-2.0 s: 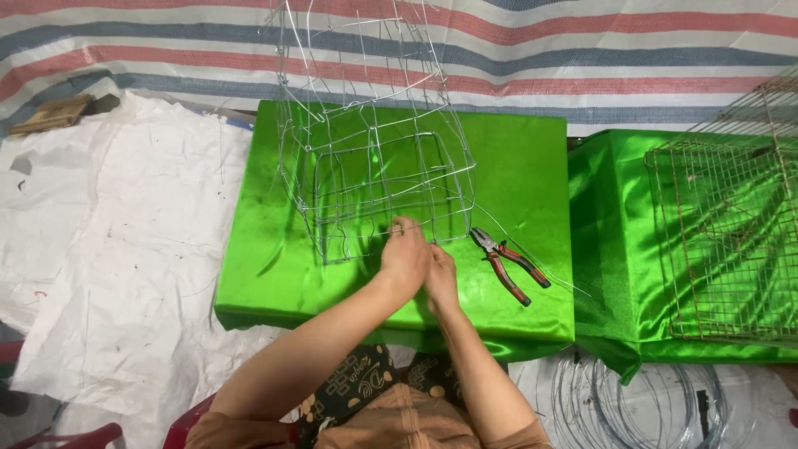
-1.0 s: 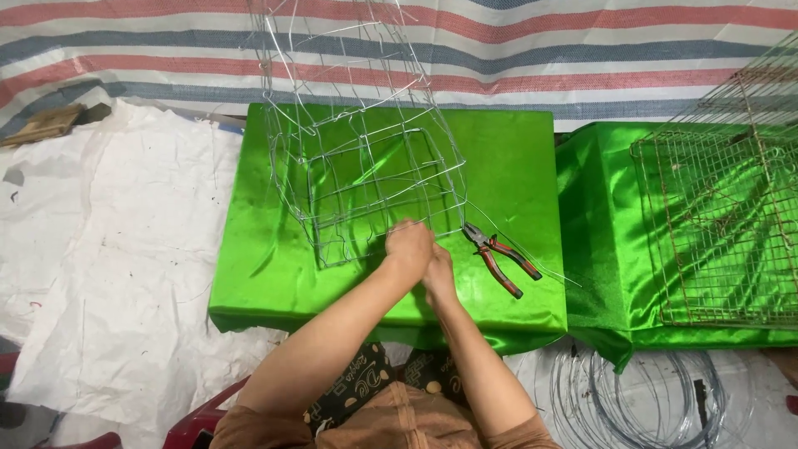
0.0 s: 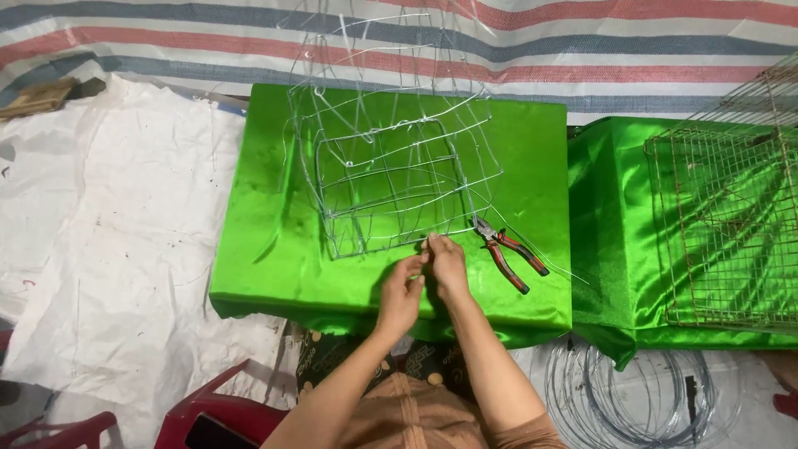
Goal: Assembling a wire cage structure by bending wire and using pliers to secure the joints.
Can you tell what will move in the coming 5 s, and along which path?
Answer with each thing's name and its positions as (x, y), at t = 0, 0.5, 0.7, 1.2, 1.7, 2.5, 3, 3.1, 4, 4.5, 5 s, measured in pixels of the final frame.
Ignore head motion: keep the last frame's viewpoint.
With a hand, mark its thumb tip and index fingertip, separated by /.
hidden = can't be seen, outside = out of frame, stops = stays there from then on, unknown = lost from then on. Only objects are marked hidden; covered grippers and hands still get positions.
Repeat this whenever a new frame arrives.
silver wire cage frame: (393, 131) (387, 130) (385, 129) (388, 128) (376, 132) (391, 139) stops
length of silver wire: hidden hidden hidden hidden (513, 318) hidden hidden hidden (418, 334) (441, 328) (453, 356)
left hand: (420, 276)/(419, 258) (425, 241)/(433, 238) (426, 236)/(436, 235) (422, 229)/(438, 231) (435, 260)/(432, 247) (448, 276)/(445, 273) (426, 291)/(426, 299) (421, 290)/(422, 304) (414, 327)/(415, 318) (418, 319)/(428, 301) (428, 329)/(423, 344)
right hand: (433, 235)/(423, 246) (434, 237)/(425, 249) (434, 241)/(424, 247) (434, 251)/(425, 247) (447, 271)/(441, 270) (449, 295)/(438, 285) (420, 313)/(411, 327) (418, 316)/(409, 326) (421, 335)/(416, 347) (435, 314)/(426, 322) (433, 312)/(429, 323)

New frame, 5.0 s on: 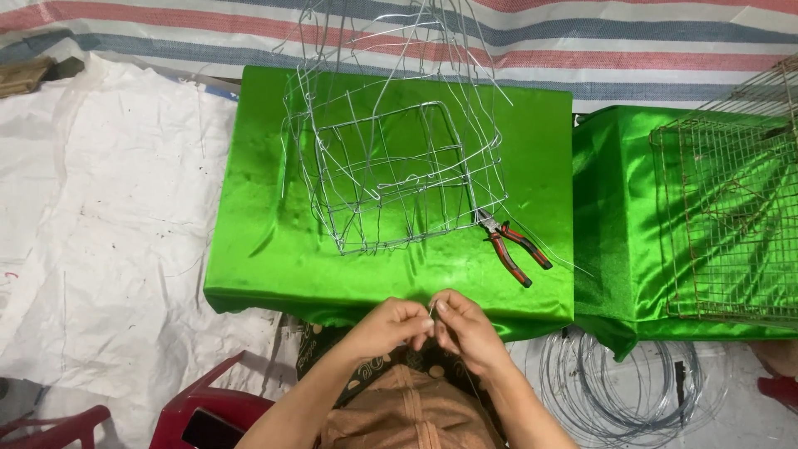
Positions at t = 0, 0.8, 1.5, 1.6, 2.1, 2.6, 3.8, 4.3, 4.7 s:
silver wire cage frame: (401, 130) (401, 130) (387, 105) (384, 103) (384, 99) (392, 106) stops
length of silver wire: (456, 349) (483, 332) (468, 327) (464, 329) (456, 323) (450, 334) (451, 323) (456, 326) (454, 332)
left hand: (431, 322)/(427, 337) (417, 267)/(415, 239) (405, 228)/(407, 200) (404, 225)/(407, 197) (407, 220)/(411, 217) (410, 227)/(419, 221) (409, 243)/(421, 233) (423, 228)/(430, 237) (437, 236)/(437, 235)
right hand: (436, 305)/(432, 316) (474, 289)/(465, 271) (455, 261)/(455, 242) (452, 260)/(452, 241) (448, 250)/(448, 232) (435, 266)/(430, 243) (433, 230)/(429, 243) (429, 237)/(426, 251) (430, 249)/(421, 252)

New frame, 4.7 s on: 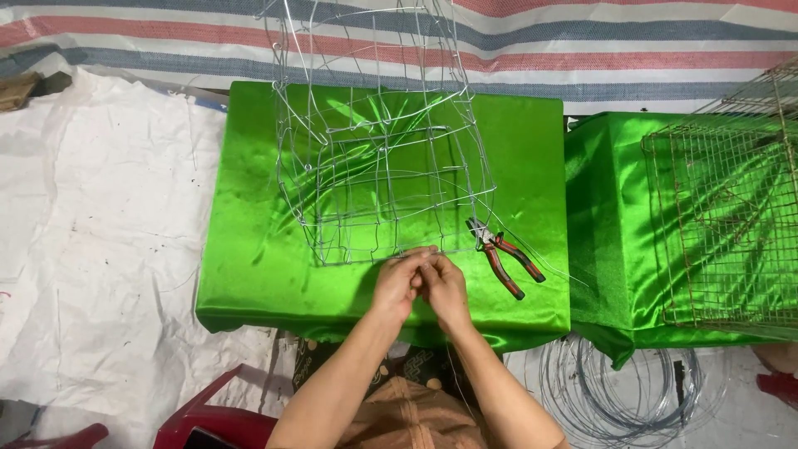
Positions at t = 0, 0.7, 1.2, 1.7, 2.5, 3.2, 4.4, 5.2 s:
silver wire cage frame: (380, 131) (425, 131) (526, 155) (433, 140) (386, 149) (395, 158) (379, 167) (368, 167)
left hand: (428, 251)/(429, 249) (422, 262)/(431, 261) (427, 276)/(431, 264) (426, 279)/(425, 259) (419, 282)/(414, 280) (394, 273)/(374, 254) (395, 288)/(392, 271) (400, 289)/(403, 272)
right hand: (422, 263)/(414, 266) (427, 271)/(415, 277) (435, 282)/(427, 290) (427, 286)/(423, 294) (428, 281)/(428, 295) (414, 284)/(411, 292) (430, 307)/(414, 288) (423, 316)/(410, 291)

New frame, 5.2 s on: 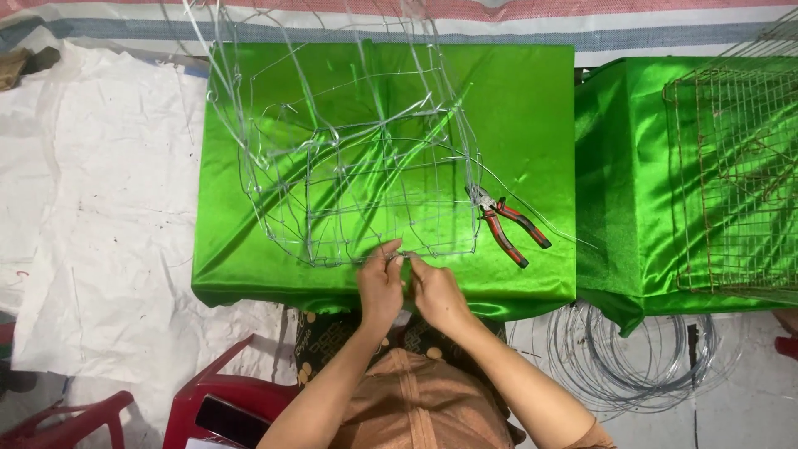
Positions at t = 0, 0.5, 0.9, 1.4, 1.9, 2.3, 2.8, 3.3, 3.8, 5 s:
silver wire cage frame: (352, 131) (295, 138) (373, 138) (358, 137) (394, 149) (399, 154) (394, 159) (410, 159) (421, 161) (419, 166)
red and black pliers: (503, 221) (503, 221) (503, 221) (503, 221) (498, 213) (524, 227) (447, 312) (423, 303) (416, 299) (415, 299)
length of silver wire: hidden hidden (463, 341) (451, 355) (453, 353) (446, 359) (438, 361) (437, 361) (437, 359) (426, 345)
left hand: (397, 261)/(399, 243) (399, 260)/(406, 241) (407, 267)/(404, 232) (407, 269)/(416, 257) (410, 279)/(409, 267) (409, 283)/(413, 266) (406, 289)/(403, 260) (403, 294)/(396, 265) (405, 296)/(397, 273) (401, 302)/(385, 266)
right hand: (419, 287)/(406, 263) (422, 285)/(408, 269) (418, 279)/(408, 265) (420, 299)/(411, 282) (501, 234)/(510, 227) (528, 236)/(527, 239) (451, 347)/(436, 328) (424, 339)/(418, 316) (420, 332)/(416, 317) (433, 342)/(420, 327)

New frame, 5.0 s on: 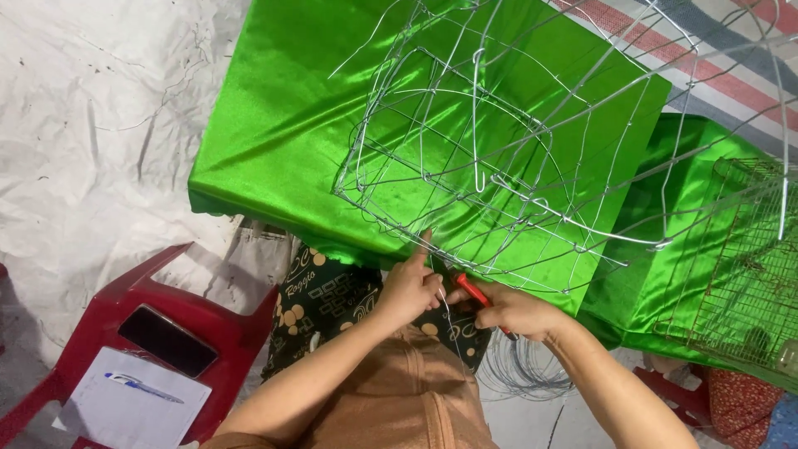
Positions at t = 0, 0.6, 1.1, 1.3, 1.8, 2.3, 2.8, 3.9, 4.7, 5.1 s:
silver wire cage frame: (511, 147) (518, 138) (517, 138) (523, 146) (522, 147) (533, 149) (529, 154) (514, 157) (503, 160) (505, 159)
red and black pliers: (466, 284) (466, 281) (469, 283) (469, 284) (468, 288) (467, 290) (468, 292) (466, 299) stops
length of silver wire: (451, 329) (452, 330) (450, 335) (449, 335) (449, 335) (450, 336) (449, 335) (457, 347) (448, 349) (445, 348)
left hand: (437, 279)/(425, 235) (439, 280)/(428, 239) (440, 280)/(426, 244) (439, 280)/(425, 244) (439, 283)/(435, 246) (442, 285)/(440, 250) (443, 286)/(440, 248) (450, 292)/(447, 245) (436, 287)/(433, 242) (431, 289)/(429, 250)
right hand: (473, 333)/(451, 310) (472, 328)/(453, 309) (480, 323)/(462, 313) (477, 320)/(463, 313) (469, 319)/(460, 304) (461, 313)/(462, 292) (460, 313)/(452, 299) (462, 334)/(461, 327) (452, 334)/(444, 321) (453, 335)/(449, 321)

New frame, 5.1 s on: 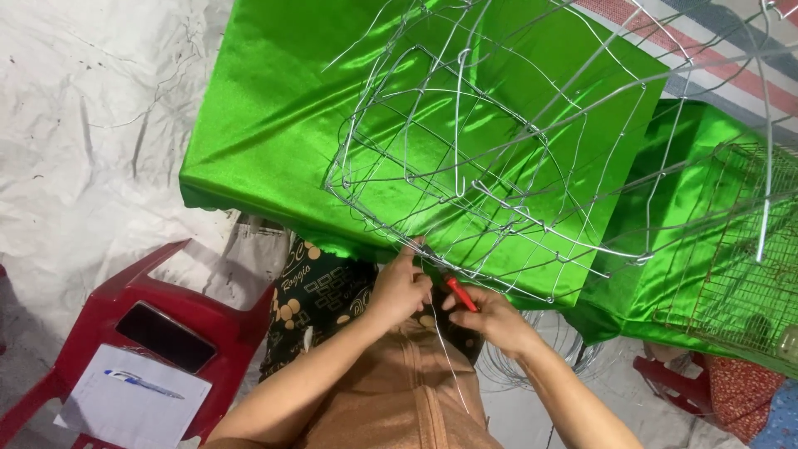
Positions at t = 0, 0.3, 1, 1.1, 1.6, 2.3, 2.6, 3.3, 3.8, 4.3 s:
silver wire cage frame: (499, 147) (492, 144) (478, 127) (476, 121) (494, 117) (490, 144) (477, 132) (453, 113) (463, 121) (457, 101)
red and black pliers: (456, 289) (466, 305) (526, 235) (530, 234) (529, 243) stops
length of silver wire: (441, 339) (443, 339) (445, 328) (445, 324) (438, 326) (428, 329) (446, 328) (537, 385) (499, 381) (503, 374)
left hand: (426, 280)/(424, 241) (427, 275)/(421, 253) (420, 265)/(420, 257) (418, 264)/(419, 257) (429, 260)/(438, 256) (443, 276)/(452, 280) (445, 269)/(452, 269) (430, 256)/(445, 233) (434, 276)/(439, 266) (443, 246)/(455, 248)
right hand: (449, 326)/(445, 312) (465, 341)/(460, 324) (517, 264)/(532, 252) (520, 266)/(530, 258) (435, 262)/(447, 249) (465, 264)/(468, 264) (472, 287)/(483, 270) (501, 333)/(487, 303) (469, 333)/(466, 314) (463, 329)/(457, 310)

